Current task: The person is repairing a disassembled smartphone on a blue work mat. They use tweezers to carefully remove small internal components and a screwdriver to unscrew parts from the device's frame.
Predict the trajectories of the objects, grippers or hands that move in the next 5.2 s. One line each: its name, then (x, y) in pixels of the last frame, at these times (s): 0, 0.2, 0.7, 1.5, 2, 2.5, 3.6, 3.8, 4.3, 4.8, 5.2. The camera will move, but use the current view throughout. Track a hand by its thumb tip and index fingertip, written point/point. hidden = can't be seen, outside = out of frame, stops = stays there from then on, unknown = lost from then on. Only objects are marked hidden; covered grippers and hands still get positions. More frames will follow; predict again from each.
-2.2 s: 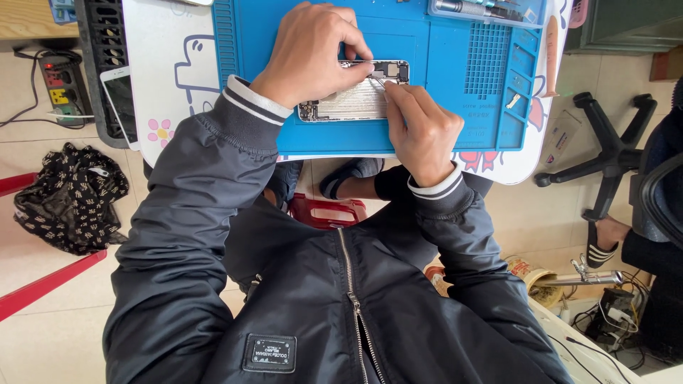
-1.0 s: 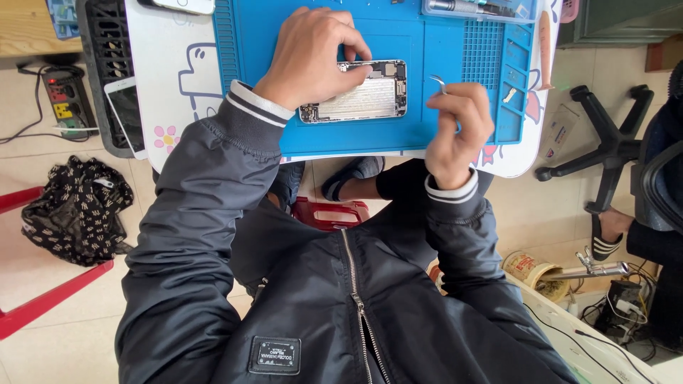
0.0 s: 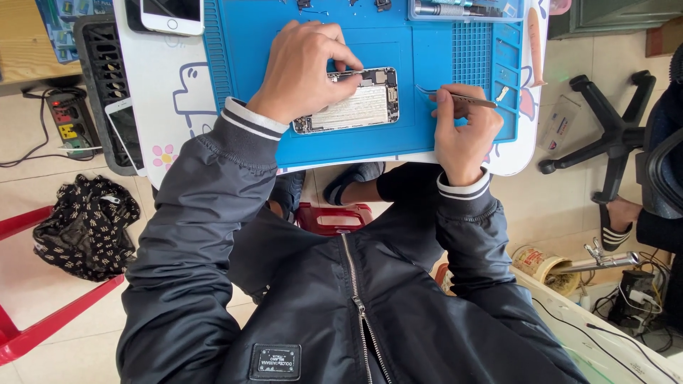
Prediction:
curved metal tweezers: (459, 98) (455, 98) (456, 95) (453, 93) (455, 91) (455, 91) (451, 72) (437, 55) (440, 42) (403, 65) (402, 66)
left hand: (363, 72)/(360, 67) (363, 72)/(359, 69) (364, 75)/(360, 69) (354, 68)/(356, 67) stops
right hand: (443, 88)/(442, 90) (441, 89)/(438, 92) (440, 87)/(439, 87) (440, 86)/(436, 86) (442, 84)/(437, 88) (441, 83)/(434, 91) (434, 68)/(434, 83) (422, 58)/(431, 65) (421, 45)/(419, 61) (386, 64)/(380, 82) (383, 66)/(378, 80)

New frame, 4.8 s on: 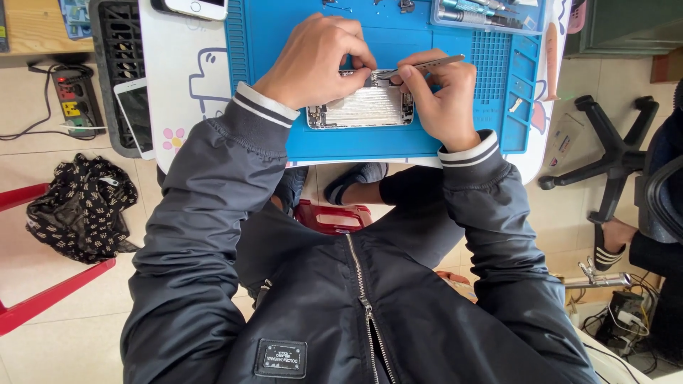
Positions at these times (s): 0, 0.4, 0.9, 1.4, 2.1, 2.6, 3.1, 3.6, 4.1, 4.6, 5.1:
curved metal tweezers: (420, 67) (421, 67) (421, 69) (421, 68) (422, 70) (463, 71) (455, 88) (455, 88) (455, 88) (455, 88) hidden
silver precision screwdriver: hidden hidden hidden hidden hidden hidden hidden outside (490, 6) (445, 21) (413, 50)
right hand: (404, 65)/(396, 83) (401, 67)/(394, 81) (401, 67)/(394, 81) (403, 67)/(395, 80) (401, 69)/(394, 82) (452, 61)/(446, 57) (479, 75)/(449, 64) outside (501, 6)/outside (421, 27)/(426, 23) (394, 54)/(394, 48)

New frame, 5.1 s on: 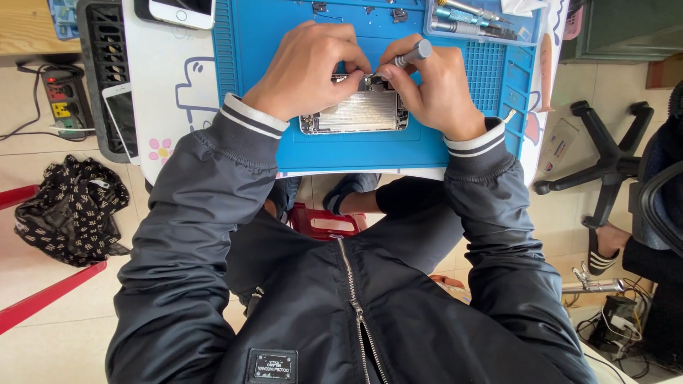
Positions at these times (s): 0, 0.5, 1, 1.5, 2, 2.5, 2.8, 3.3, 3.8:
silver precision screwdriver: (404, 60) (403, 59) (399, 63) (400, 63) (399, 67) (394, 66) (392, 68) (391, 60) (390, 67)
right hand: (384, 64)/(385, 58) (384, 65)/(384, 61) (379, 69)/(383, 63) (380, 68)/(384, 63) (377, 67)/(382, 65) (365, 66)/(384, 49) (385, 51)/(381, 45) (392, 54)/(380, 21) (384, 54)/(380, 29)

